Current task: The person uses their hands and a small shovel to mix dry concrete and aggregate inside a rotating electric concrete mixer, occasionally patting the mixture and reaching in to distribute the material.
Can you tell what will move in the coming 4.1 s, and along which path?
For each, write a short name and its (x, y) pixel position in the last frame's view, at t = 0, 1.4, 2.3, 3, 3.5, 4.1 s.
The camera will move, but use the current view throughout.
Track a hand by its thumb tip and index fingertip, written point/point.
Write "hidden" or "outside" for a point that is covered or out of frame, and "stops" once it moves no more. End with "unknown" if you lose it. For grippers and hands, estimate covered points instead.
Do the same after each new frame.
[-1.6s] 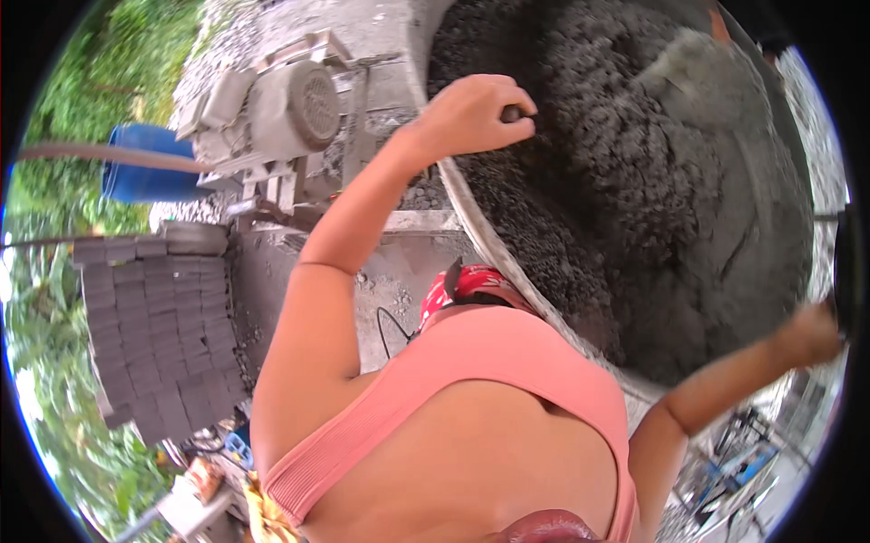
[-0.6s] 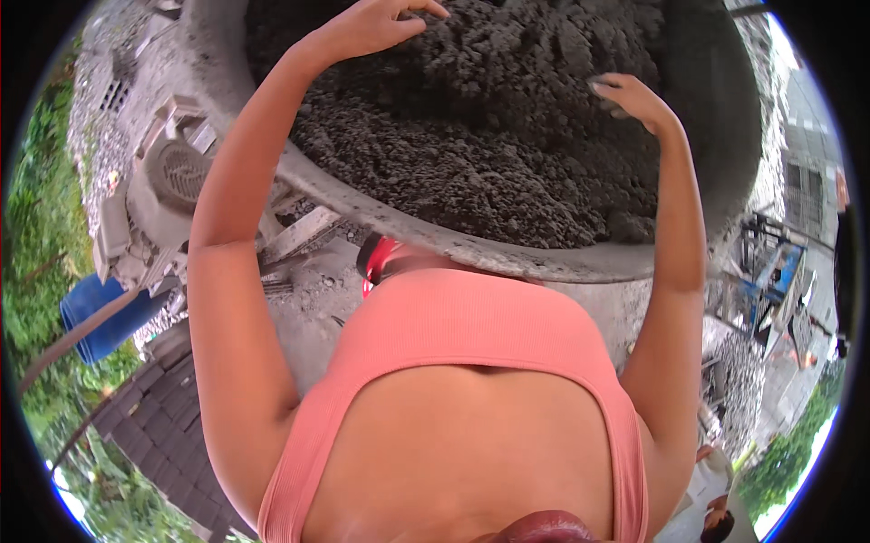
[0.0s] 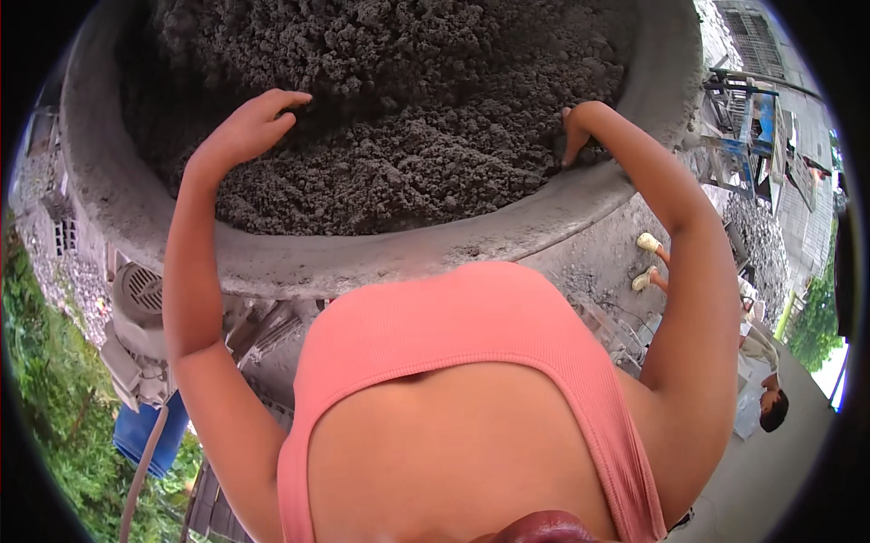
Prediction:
left hand: (285, 114)/(304, 93) (269, 89)/(250, 61) (284, 88)/(271, 54) (431, 213)/(391, 176) (409, 175)/(365, 166) (257, 114)/(258, 89)
right hand: (569, 167)/(567, 110) (346, 85)/(334, 19) (391, 49)/(382, 17) (493, 75)/(477, 27) outside (472, 49)/(454, 31)

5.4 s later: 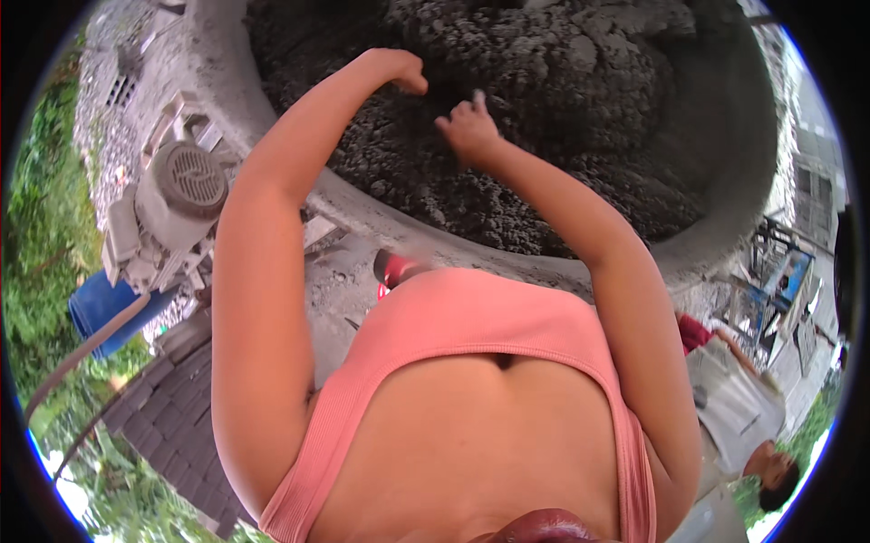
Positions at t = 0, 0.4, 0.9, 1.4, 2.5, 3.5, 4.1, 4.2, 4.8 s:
large cement-coated stone: hidden (514, 158) (552, 154) (570, 166) (613, 174) hidden hidden hidden hidden
left hand: (415, 86)/(401, 82) (397, 100)/(384, 98) (416, 96)/(403, 99) (471, 173)/(464, 183) (582, 246)/(622, 206) (240, 4)/outside outside outside (486, 58)/(493, 43)
right hand: (464, 139)/(453, 114) (529, 187)/(513, 147) (551, 186)/(550, 124) (564, 183)/(568, 152) (612, 139)/(577, 121) unknown

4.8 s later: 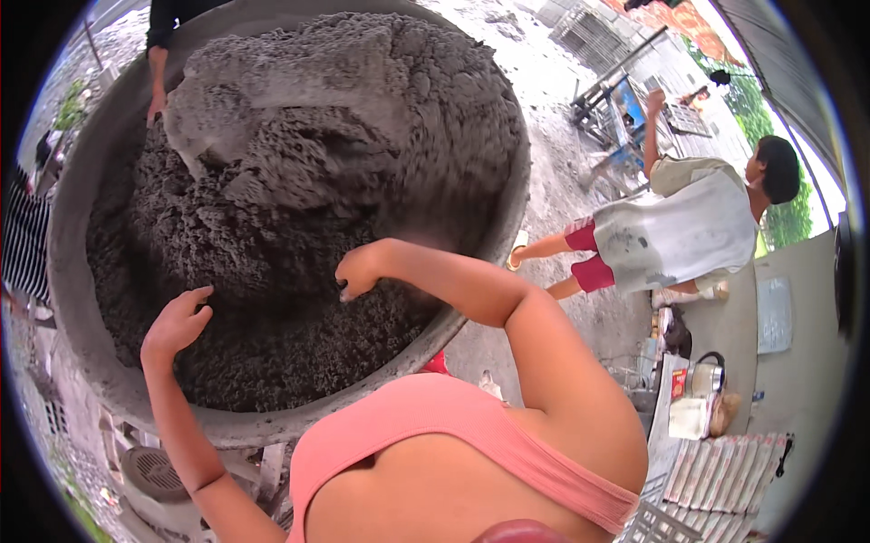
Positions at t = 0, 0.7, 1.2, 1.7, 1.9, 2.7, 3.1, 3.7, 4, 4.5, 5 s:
left hand: (205, 307)/(207, 285) (200, 306)/(203, 287) (200, 306)/(203, 288) (194, 305)/(198, 287) (190, 303)/(196, 285) (186, 300)/(194, 282) (192, 299)/(198, 283) (127, 274)/(133, 252) (72, 330)/(68, 306) (142, 393)/(116, 358) (203, 331)/(212, 291)
right hand: (345, 296)/(347, 278) (331, 294)/(332, 271) (331, 293)/(331, 268) (330, 294)/(335, 272) (331, 295)/(335, 275) (435, 190)/(455, 201) (316, 302)/(334, 286) (284, 267)/(278, 245) (256, 213)/(257, 192) (269, 185)/(275, 165) (262, 294)/(225, 252)

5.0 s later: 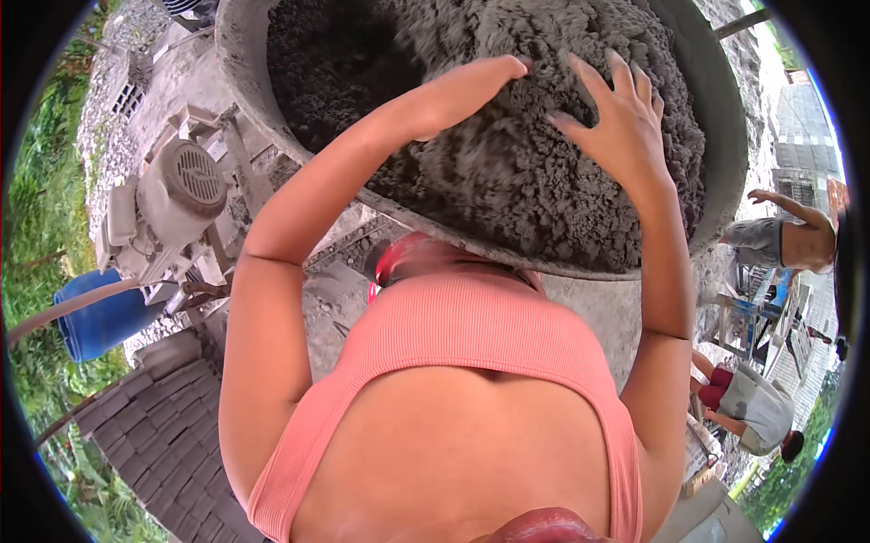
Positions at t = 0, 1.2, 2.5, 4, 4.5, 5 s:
left hand: (518, 69)/(527, 60) (421, 83)/(424, 79) (441, 129)/(442, 126) (393, 51)/(400, 42) outside outside
right hand: (566, 106)/(579, 51) (568, 145)/(569, 129) (565, 157)/(568, 141) (561, 160)/(562, 147) (555, 130)/(553, 120) (506, 145)/(518, 71)

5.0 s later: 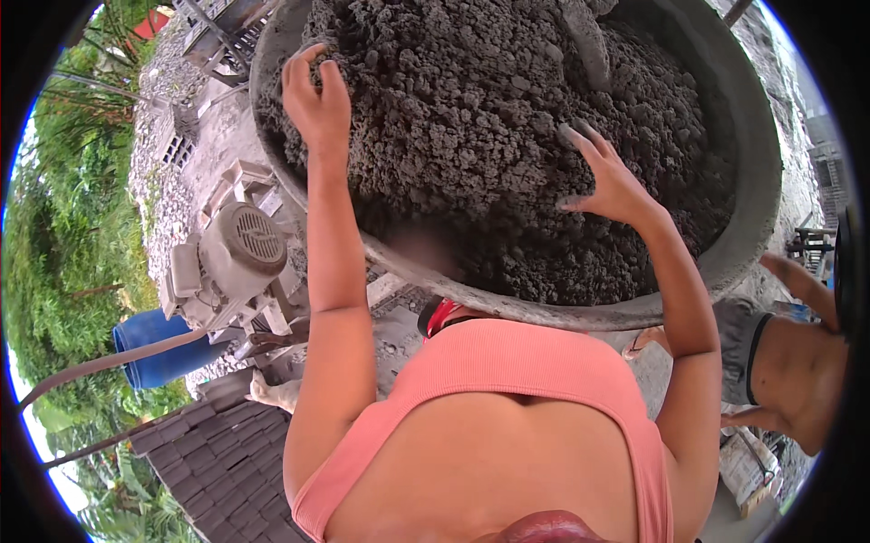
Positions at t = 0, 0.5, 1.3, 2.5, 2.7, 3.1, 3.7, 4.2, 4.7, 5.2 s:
small gray concrete lump: hidden hidden hidden (671, 190) (673, 197) (686, 193) (684, 186) (680, 195) (684, 208) (683, 207)
left hand: (324, 58)/(321, 45) (345, 68)/(347, 52) (516, 122)/(540, 145) (489, 187)/(491, 180) (490, 181)/(493, 173) stops
right hand: (563, 204)/(566, 124) (613, 182)/(617, 107) (735, 176)/(733, 151) (668, 181)/(664, 168) (666, 186)/(662, 176) (677, 177)/(676, 161) (677, 181)/(676, 170) (674, 197)/(673, 190) (678, 208)/(679, 205) (674, 201)/(678, 205)

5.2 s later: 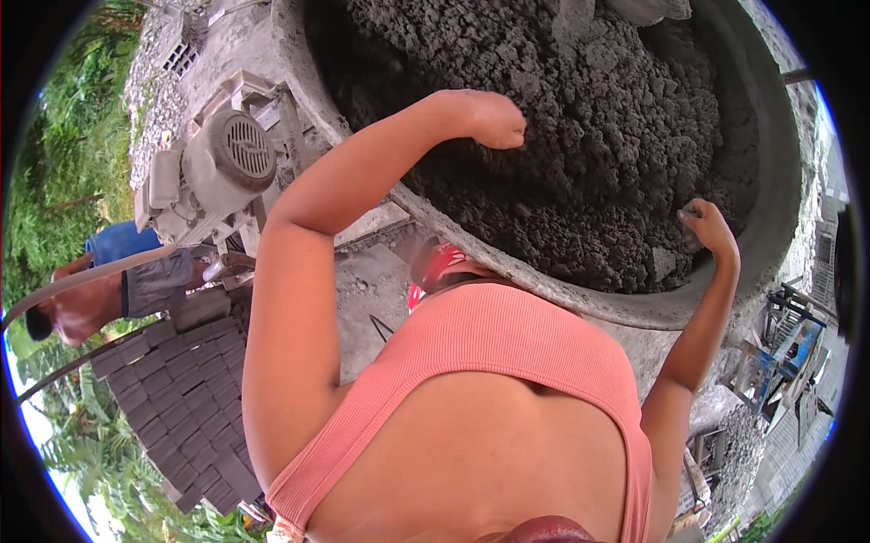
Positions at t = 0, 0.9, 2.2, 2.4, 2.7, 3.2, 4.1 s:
small gray concrete lump: (689, 220) (619, 177) (655, 221) (700, 147) (648, 161) (580, 208) (576, 207)
left hand: (510, 136)/(507, 132) outside (507, 5)/(533, 37) (501, 7)/(540, 47) (512, 31)/(516, 44) (468, 64)/(461, 71) (460, 56)/(442, 77)
right hand: (682, 211)/(685, 216) (615, 175)/(614, 154) (651, 224)/(654, 195) (687, 144)/(676, 120) (640, 149)/(637, 130) (577, 217)/(568, 184) (582, 218)/(571, 185)

